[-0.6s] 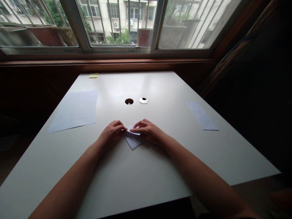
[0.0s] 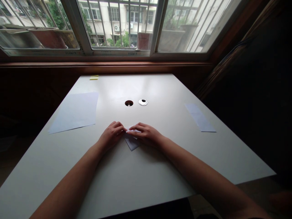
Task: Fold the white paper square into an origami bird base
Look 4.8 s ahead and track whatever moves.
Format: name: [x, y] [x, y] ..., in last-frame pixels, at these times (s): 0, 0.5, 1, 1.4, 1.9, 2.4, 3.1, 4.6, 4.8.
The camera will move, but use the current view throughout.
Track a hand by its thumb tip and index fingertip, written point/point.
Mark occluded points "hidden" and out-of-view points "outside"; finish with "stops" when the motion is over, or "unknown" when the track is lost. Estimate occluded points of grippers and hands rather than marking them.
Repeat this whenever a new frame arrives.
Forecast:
folded white origami paper: [133, 139] [134, 139] [135, 139] [134, 136] [134, 136] [133, 136] [136, 143] stops
left hand: [125, 131]/[127, 132] [128, 134]/[130, 134] [129, 145]/[132, 135] [128, 138]/[133, 130] [128, 136]/[132, 128] [127, 135]/[131, 126] [126, 134]/[127, 134] [126, 138]/[134, 136] [126, 138]/[134, 135]
right hand: [135, 135]/[127, 134] [138, 134]/[130, 132] [139, 133]/[132, 131] [141, 135]/[133, 131] [140, 136]/[133, 131] [140, 135]/[133, 130] [141, 138]/[132, 135] [145, 139]/[137, 136] [144, 142]/[137, 136]

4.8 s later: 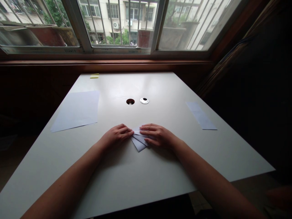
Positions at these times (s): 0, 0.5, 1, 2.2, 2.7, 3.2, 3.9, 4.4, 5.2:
folded white origami paper: [141, 140] [141, 140] [142, 139] [145, 139] [145, 139] [145, 139] [145, 140] [143, 140] [139, 134]
left hand: [129, 136]/[137, 133] [132, 139]/[140, 133] [133, 140]/[140, 134] [136, 144]/[145, 140] [136, 144]/[144, 140] [136, 144]/[144, 140] [137, 145]/[145, 140] [135, 141]/[141, 136] [134, 142]/[137, 138]
right hand: [146, 140]/[140, 133] [146, 138]/[139, 133] [147, 139]/[142, 133] [152, 139]/[146, 134] [151, 139]/[146, 132] [152, 136]/[146, 131] [150, 141]/[146, 137] [148, 140]/[144, 137] [142, 135]/[136, 130]

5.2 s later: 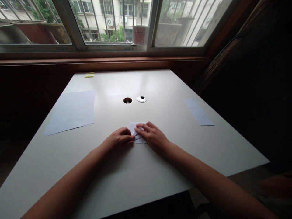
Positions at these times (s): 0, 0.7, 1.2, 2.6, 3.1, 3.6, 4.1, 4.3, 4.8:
folded white origami paper: [137, 134] [138, 135] [137, 134] [136, 135] [137, 135] [140, 142] [139, 145] [138, 146] [136, 146]
left hand: [132, 142]/[136, 138] [127, 142]/[136, 139] [126, 143]/[137, 139] [124, 145]/[133, 144] [125, 142]/[132, 140] [128, 137]/[130, 137] [128, 136]/[128, 137] stops
right hand: [141, 134]/[135, 129] [142, 134]/[135, 130] [141, 137]/[135, 132] [140, 138]/[134, 134] [142, 136]/[135, 131] [141, 135]/[137, 134] [139, 136]/[137, 135] [139, 138]/[136, 136] [139, 141]/[135, 138]

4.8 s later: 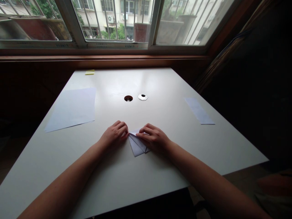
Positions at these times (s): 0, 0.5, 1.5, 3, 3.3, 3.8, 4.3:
left hand: [128, 133]/[127, 134] [126, 133]/[128, 132] [129, 136]/[134, 131] [126, 133]/[132, 130] [127, 134]/[132, 129] [128, 136]/[135, 131] [128, 134]/[134, 129]
right hand: [141, 138]/[136, 136] [141, 139]/[136, 138] [140, 144]/[134, 137] [140, 144]/[135, 139] [141, 142]/[134, 138] stops

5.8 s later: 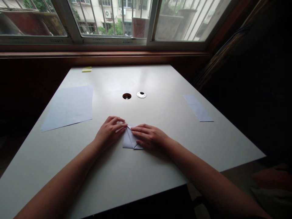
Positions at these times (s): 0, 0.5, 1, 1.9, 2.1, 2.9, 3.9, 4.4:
right hand: [139, 142]/[131, 134] [139, 142]/[131, 134] [139, 141]/[131, 134] [141, 133]/[133, 128] [141, 133]/[133, 127] [142, 129]/[134, 123] stops

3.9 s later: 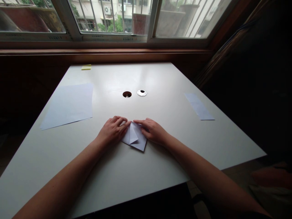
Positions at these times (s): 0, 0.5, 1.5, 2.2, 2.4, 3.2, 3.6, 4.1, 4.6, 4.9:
right hand: [142, 129]/[133, 121] [143, 129]/[133, 121] [141, 132]/[132, 124] [136, 140]/[132, 132] [137, 139]/[132, 132] [139, 138]/[132, 133] [141, 138]/[133, 133] stops

